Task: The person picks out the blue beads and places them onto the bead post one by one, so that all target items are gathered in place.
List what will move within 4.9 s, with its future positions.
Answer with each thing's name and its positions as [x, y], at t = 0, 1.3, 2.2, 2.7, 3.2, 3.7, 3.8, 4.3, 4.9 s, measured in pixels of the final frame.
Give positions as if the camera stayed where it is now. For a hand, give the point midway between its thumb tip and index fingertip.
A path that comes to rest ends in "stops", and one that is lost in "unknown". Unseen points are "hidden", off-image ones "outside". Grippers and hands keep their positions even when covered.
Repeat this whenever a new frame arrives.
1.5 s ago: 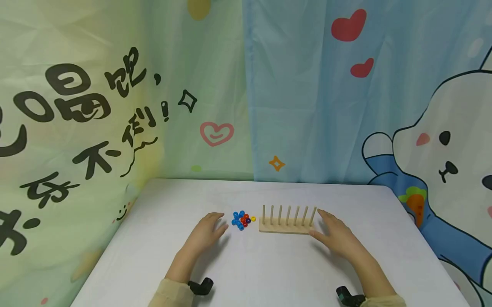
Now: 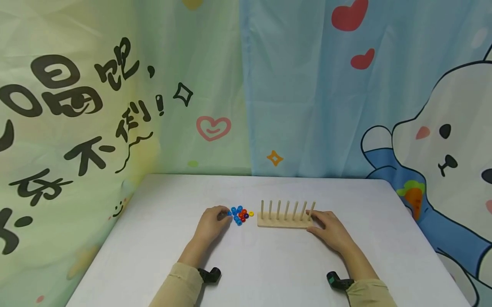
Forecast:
blue bead: [229, 213] [253, 196] [262, 204] [262, 212] [262, 216] stops
left hand: [237, 213] [261, 196] [268, 203] [267, 211] [266, 215] [265, 214] [262, 211] [237, 200] [238, 205]

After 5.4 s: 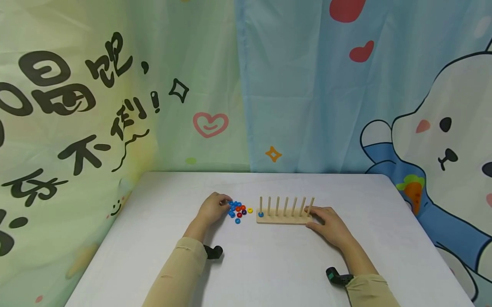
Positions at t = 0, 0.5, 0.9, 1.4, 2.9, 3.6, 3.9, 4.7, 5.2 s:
blue bead: [231, 204] [230, 202] [229, 198] [240, 193] [260, 205] [261, 212] stops
left hand: [237, 202] [236, 202] [236, 198] [247, 193] [266, 203] [265, 210] [264, 210] [235, 210] [240, 212]

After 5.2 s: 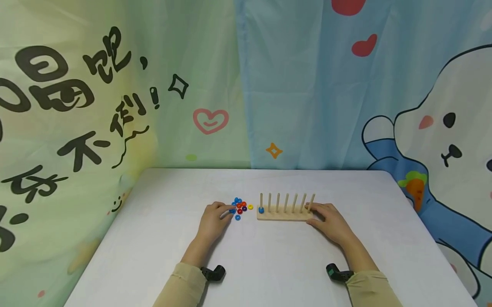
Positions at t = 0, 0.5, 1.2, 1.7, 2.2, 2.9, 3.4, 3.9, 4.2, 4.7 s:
blue bead: [233, 211] [232, 211] [235, 203] [250, 190] [261, 192] [261, 201] [261, 207] stops
left hand: [240, 209] [240, 209] [243, 202] [257, 190] [268, 191] [266, 199] [265, 205] [259, 207] [247, 212] [244, 216]

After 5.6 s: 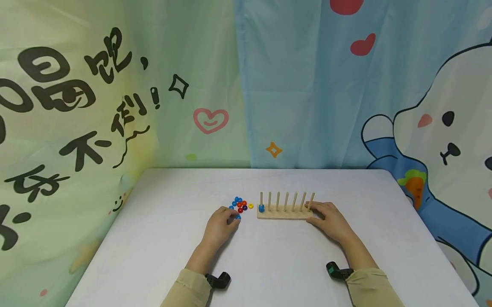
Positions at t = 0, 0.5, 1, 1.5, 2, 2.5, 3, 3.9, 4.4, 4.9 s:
blue bead: [238, 217] [241, 211] [250, 196] [261, 191] [262, 195] [261, 202] stops
left hand: [245, 216] [248, 211] [256, 194] [267, 190] [267, 194] [266, 200] [266, 203] [239, 202] stops

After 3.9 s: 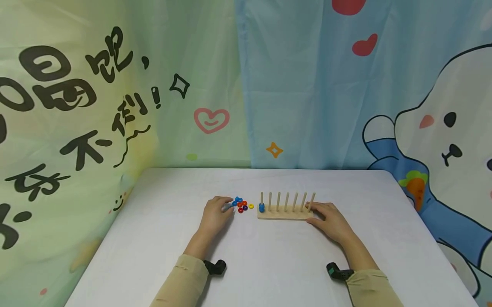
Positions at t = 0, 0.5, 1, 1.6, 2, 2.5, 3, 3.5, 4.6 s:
blue bead: [231, 206] [231, 207] [230, 206] [233, 199] [245, 189] [260, 191] [261, 195] [262, 202] [262, 203]
left hand: [239, 202] [239, 205] [238, 205] [242, 197] [253, 189] [268, 190] [269, 194] [267, 200] [241, 198]

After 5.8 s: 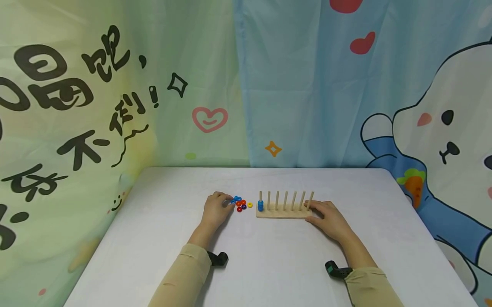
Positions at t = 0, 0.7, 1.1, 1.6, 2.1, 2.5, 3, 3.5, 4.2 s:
blue bead: [232, 201] [235, 196] [246, 188] [259, 190] [260, 193] [261, 199] stops
left hand: [240, 201] [241, 195] [253, 188] [265, 189] [267, 192] [265, 197] [259, 197] [240, 196] [243, 197]

